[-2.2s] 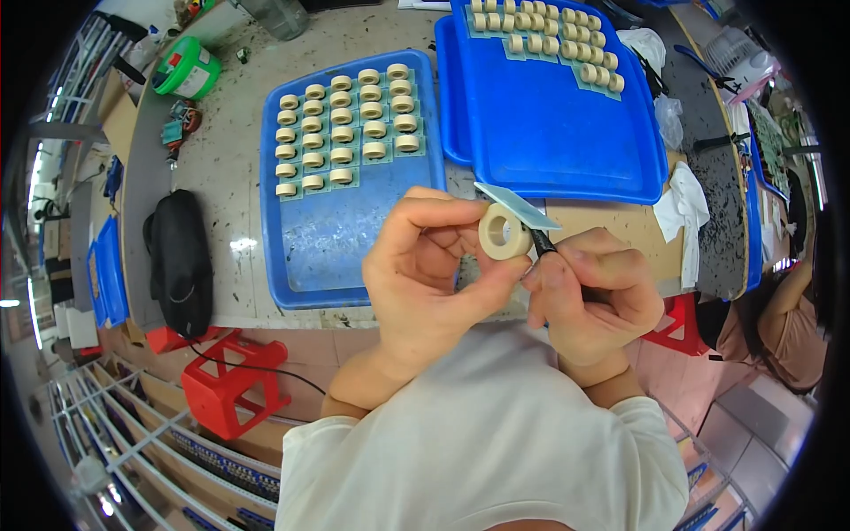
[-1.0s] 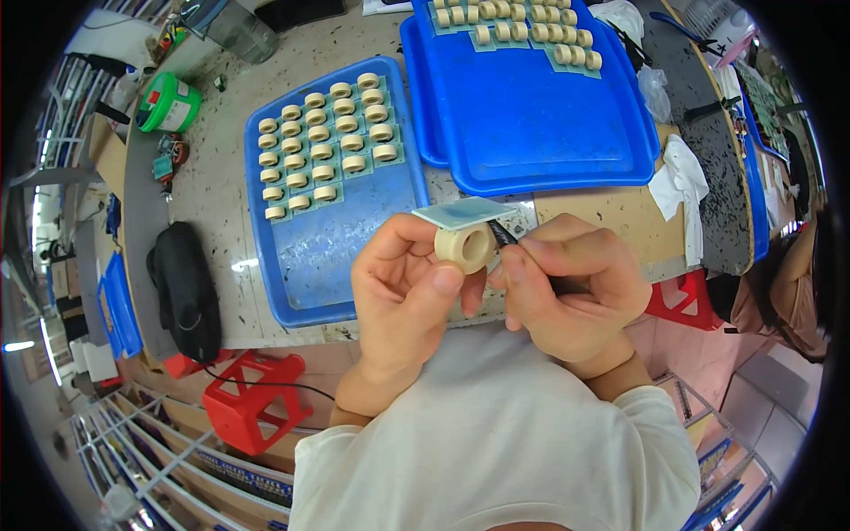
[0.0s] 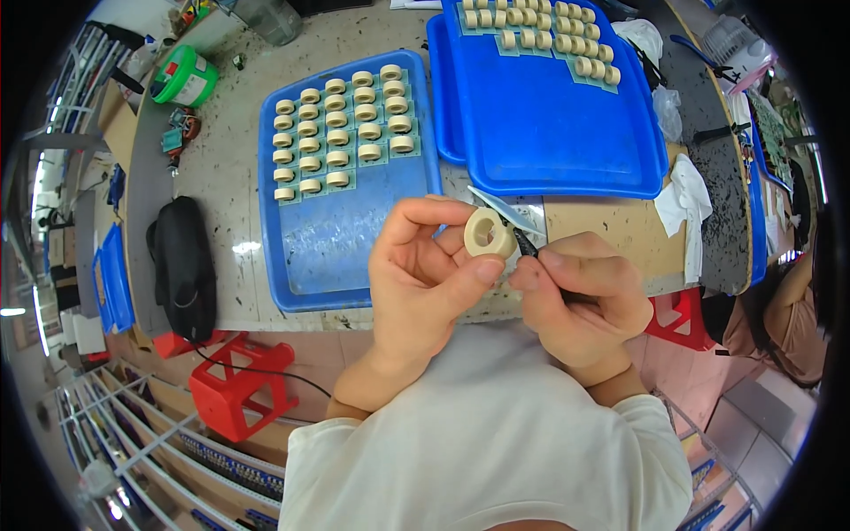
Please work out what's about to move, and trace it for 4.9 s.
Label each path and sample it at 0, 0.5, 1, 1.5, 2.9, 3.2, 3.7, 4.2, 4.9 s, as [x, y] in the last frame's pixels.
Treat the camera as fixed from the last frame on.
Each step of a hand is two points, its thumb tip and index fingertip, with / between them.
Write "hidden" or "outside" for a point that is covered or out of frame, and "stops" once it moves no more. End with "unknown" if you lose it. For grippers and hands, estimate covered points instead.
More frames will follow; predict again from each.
cream ring on green board: [493, 228] [498, 232] [505, 243] [483, 225] hidden [373, 171] stops
cream ring on green board: [583, 66] [583, 66] [583, 66] [583, 66] [583, 66] [583, 66] [567, 73] [573, 88] [487, 216]
thin black glue cone with plastic tail: [527, 247] [538, 245] [543, 246] [569, 252] [653, 174] [692, 157] [708, 165] [689, 179] [619, 287]
left hand: [493, 265]/[463, 210] [492, 269]/[464, 213] [477, 254]/[490, 233] [448, 224]/[476, 225] [402, 144]/[374, 130] [529, 100]/[521, 75] [554, 78]/[553, 60] [556, 119]/[541, 64] [500, 254]/[457, 201]
right hand: [517, 271]/[547, 259] [519, 273]/[556, 267] [518, 273]/[559, 269] [588, 263]/[613, 252] [604, 183]/[604, 162] [670, 132]/[666, 123] [675, 133]/[671, 126] [650, 131]/[647, 122] [545, 281]/[577, 264]

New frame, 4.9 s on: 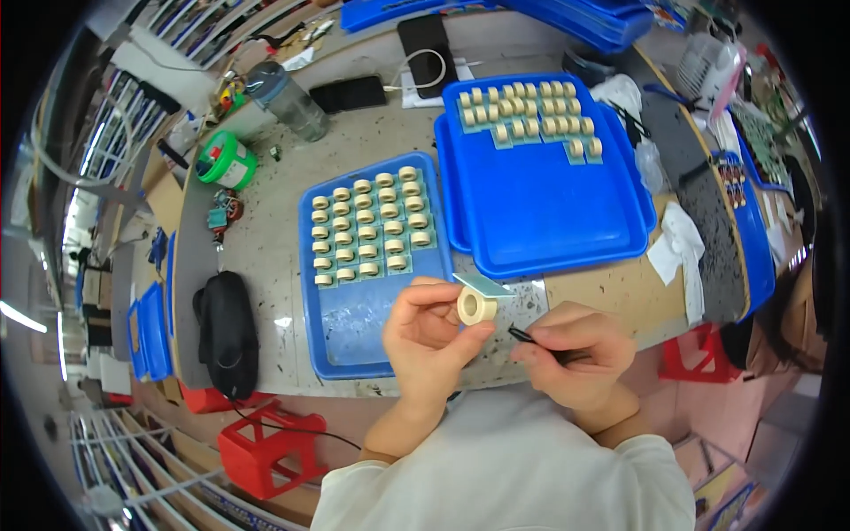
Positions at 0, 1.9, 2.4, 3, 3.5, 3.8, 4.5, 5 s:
cream ring on green board: [477, 300] [492, 317] [489, 233] [521, 224] stops
thin black glue cone with plastic tail: [534, 341] [538, 347] [671, 276] [676, 254] [678, 239] stops
full black glue cone with plastic tail: [649, 163] [649, 163] [649, 163] [648, 158] [541, 189] [443, 139] [434, 199] [434, 170]
black thread snips: [630, 122] [630, 122] [630, 122] [630, 122] [630, 122] [618, 115] [632, 106] [661, 101]
left hand: [491, 327]/[456, 290] [475, 336]/[474, 306] [488, 248]/[482, 225] [519, 224]/[513, 198] [514, 172]/[535, 168] [456, 158]/[462, 149] [426, 180]/[453, 170] [421, 176]/[433, 154]
right hand: [524, 345]/[545, 329] [518, 334]/[549, 321] [687, 233]/[679, 234] [656, 153]/[655, 146] [623, 216]/[610, 202] [630, 125]/[625, 119] [633, 111]/[636, 107] [656, 90]/[651, 95]

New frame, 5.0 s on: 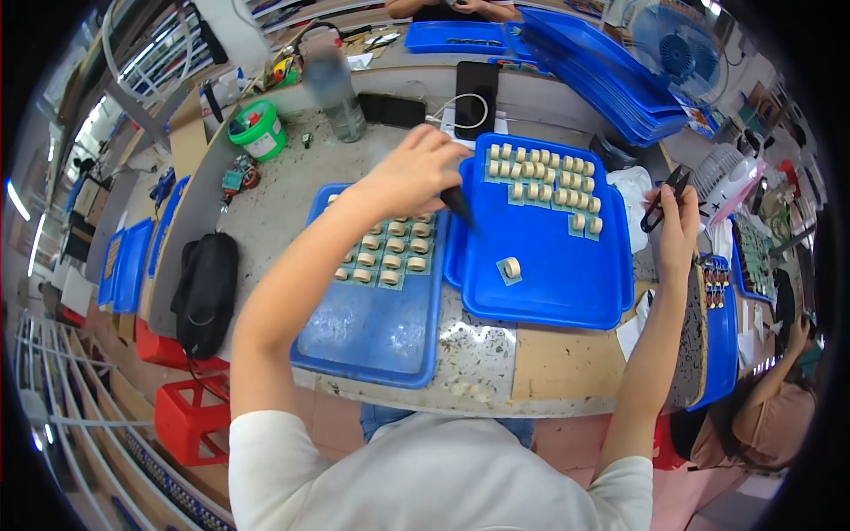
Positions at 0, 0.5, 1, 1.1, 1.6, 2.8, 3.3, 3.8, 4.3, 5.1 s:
full black glue cone with plastic tail: [456, 202] [503, 318] [482, 332] [480, 329] [480, 332] [543, 330] [595, 355] [593, 362] [522, 331] [612, 326]
black thread snips: [667, 196] [585, 292] [562, 315] [559, 311] [563, 315] [592, 349] [616, 376] [619, 377] [558, 357] [556, 359]
left hand: [442, 203]/[459, 188] [502, 344]/[497, 324] [503, 337]/[500, 325] [501, 337]/[497, 323] [498, 337]/[495, 331] [551, 322]/[571, 308] [595, 358]/[611, 344] [597, 360]/[610, 353] [526, 307]/[540, 305] [517, 277]/[512, 255]
right hand: [665, 186]/[660, 189] [548, 286]/[537, 279] [511, 325]/[512, 310] [510, 323]/[510, 308] [522, 306]/[522, 301] [612, 326]/[575, 348] [631, 358]/[603, 386] [634, 360]/[609, 385] [566, 352]/[574, 336] [621, 342]/[616, 319]

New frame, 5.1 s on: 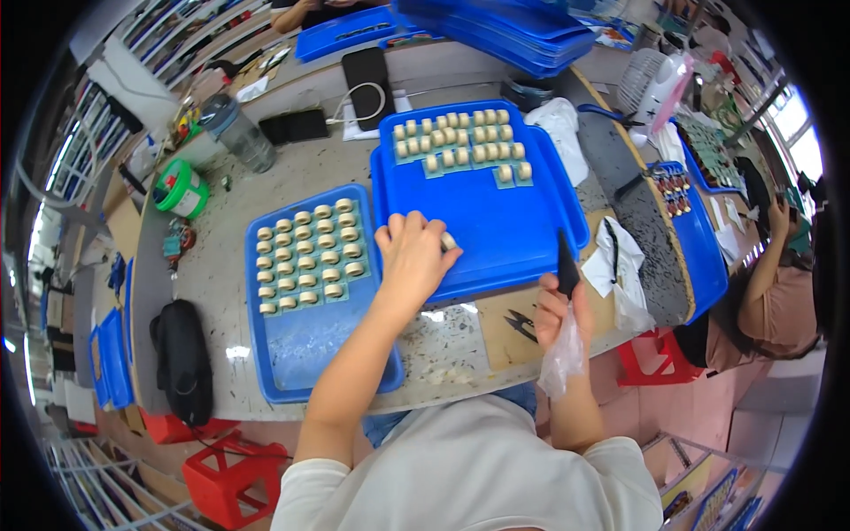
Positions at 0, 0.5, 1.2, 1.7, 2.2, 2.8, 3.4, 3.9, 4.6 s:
cream ring on green board: [448, 243] [456, 255] [443, 306] [427, 297] [422, 300] [420, 307] [419, 313] stops
full black glue cone with plastic tail: [567, 272] [574, 259] [539, 269] [532, 273] [530, 273] [492, 358] [479, 348] [477, 352] [472, 348]
left hand: [454, 253]/[442, 232] [455, 272]/[446, 245] [412, 299]/[439, 302] [411, 298]/[413, 290] [405, 301]/[406, 288] [442, 332]/[403, 298] [451, 342]/[403, 305] [428, 342]/[401, 307] [391, 319]/[427, 305]
right hand: [584, 284]/[572, 262] [592, 271]/[563, 260] [563, 285]/[545, 234] [570, 281]/[533, 238] [553, 259]/[518, 249] [477, 383]/[507, 354] [466, 365]/[487, 341] [463, 369]/[482, 347] [463, 366]/[475, 340]

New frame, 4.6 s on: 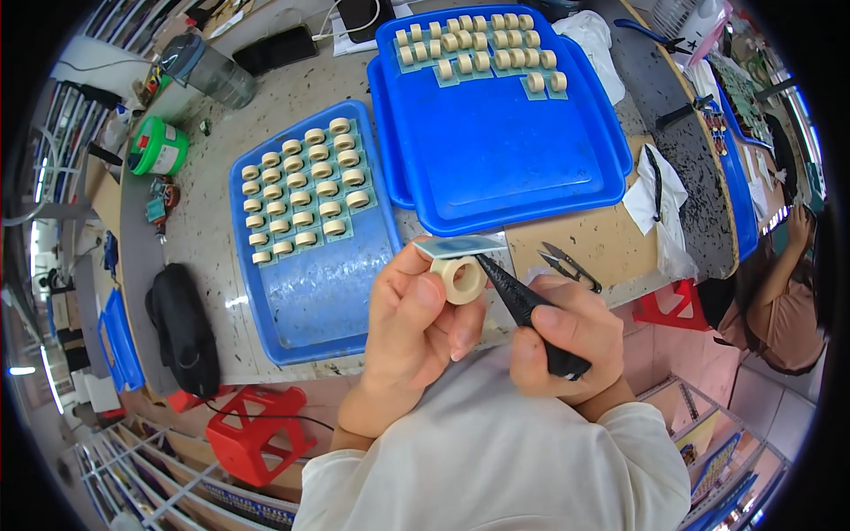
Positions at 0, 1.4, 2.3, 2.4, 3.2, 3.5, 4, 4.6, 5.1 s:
cream ring on green board: [460, 269] hidden hidden [368, 220] stops
cream ring on green board: [535, 84] [535, 84] [514, 185] [514, 219] [469, 283] [475, 285] [471, 281] [457, 253] [464, 262]
full black glue cone with plastic tail: [530, 312] [616, 250] [643, 282] [615, 304] [538, 338] [542, 339] [545, 325] [591, 336] [524, 331]
left hand: [420, 277]/[465, 250] [390, 205]/[353, 189] [509, 219]/[488, 169] [500, 255]/[479, 206] [482, 323]/[432, 273] [463, 316]/[452, 267] [426, 298]/[471, 263] [415, 262]/[429, 233] [464, 296]/[435, 252]
right hand: [513, 331]/[540, 307] [635, 276]/[637, 234] [626, 315]/[658, 266] [579, 342]/[641, 293] [512, 347]/[552, 341] [517, 348]/[559, 341] [529, 338]/[566, 320] [583, 363]/[617, 331] [501, 353]/[534, 337]

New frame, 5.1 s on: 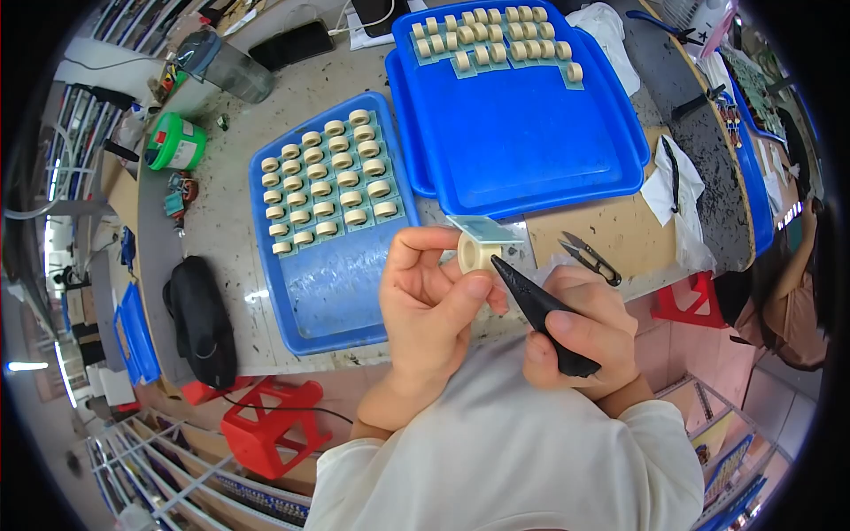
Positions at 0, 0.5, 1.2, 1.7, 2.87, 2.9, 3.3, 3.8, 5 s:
cream ring on green board: [481, 244] [486, 253] [494, 255] [296, 275] [281, 272] stops
cream ring on green board: [574, 73] [574, 73] [574, 73] [574, 73] [574, 73] [574, 73] [574, 73] [555, 60] [381, 277]
full black glue cone with plastic tail: [541, 312] [546, 308] [557, 302] [614, 275] [639, 189] [647, 179] [622, 147] [620, 136] [449, 336]
left hand: [481, 279]/[452, 236] [478, 288]/[448, 247] [446, 276]/[484, 245] [302, 284]/[286, 273] [282, 233]/[258, 221] [299, 213]/[277, 196] [556, 88]/[558, 65] [539, 74]/[539, 49] [415, 302]/[365, 273]
right hand: [519, 336]/[551, 316] [522, 320]/[557, 307] [536, 320]/[568, 298] [628, 308]/[640, 259] [682, 213]/[653, 182] [687, 195]/[659, 167] [635, 146]/[634, 130] [628, 136]/[627, 121] [442, 352]/[443, 336]

